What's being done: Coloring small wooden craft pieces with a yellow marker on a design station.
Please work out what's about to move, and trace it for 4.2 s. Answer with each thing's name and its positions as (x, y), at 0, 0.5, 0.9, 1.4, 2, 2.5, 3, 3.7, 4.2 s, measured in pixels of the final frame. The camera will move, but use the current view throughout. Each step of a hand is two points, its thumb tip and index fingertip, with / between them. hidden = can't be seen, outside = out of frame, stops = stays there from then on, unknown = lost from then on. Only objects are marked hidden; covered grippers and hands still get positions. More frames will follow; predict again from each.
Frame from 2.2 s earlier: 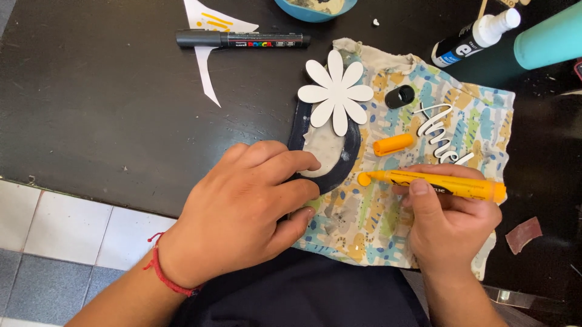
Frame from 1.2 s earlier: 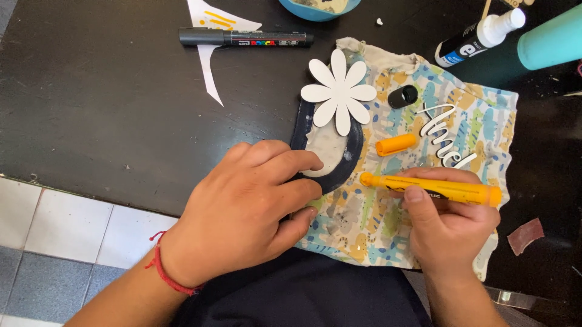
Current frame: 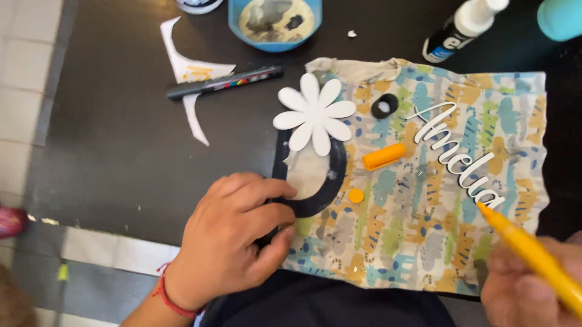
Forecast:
yellow paint marker: (535, 256) (414, 268) (396, 268) (445, 232) (458, 221) outside outside outside (556, 248)
yellow marker cap: (384, 156) (384, 156) (384, 156) (384, 156) (384, 156) (384, 156) (384, 156) (392, 144) (408, 190)
left hand: (292, 224)/(290, 224) (321, 211)/(308, 216) (329, 209)/(314, 214) (326, 211)/(316, 202) (310, 221)/(307, 209) (313, 171)/(341, 133) (362, 82)/(383, 55) (405, 156)/(390, 151) (439, 213)/(450, 197)
right hand: (572, 250)/(538, 272) (421, 291)/(399, 286) (391, 293)/(384, 282) (435, 296)/(428, 242) (446, 242)/(439, 229) (554, 196)/(576, 133) (541, 156)/(574, 69) (572, 182)/(570, 114) (521, 260)/(516, 221)

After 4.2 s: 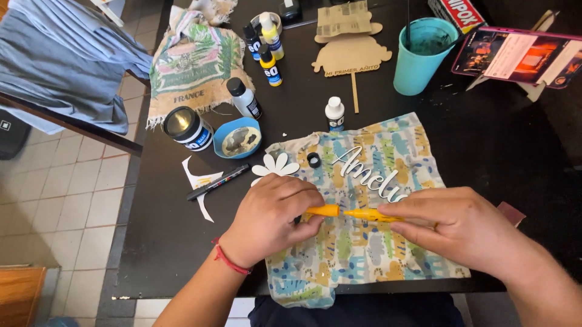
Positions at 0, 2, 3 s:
yellow paint marker: (387, 215) (418, 140) (418, 140)
yellow marker cap: (324, 211) (392, 126) (392, 126)
left hand: (325, 215)/(322, 204) outside outside
right hand: (393, 233)/(375, 209) (432, 184)/(404, 164) (423, 199)/(423, 172)

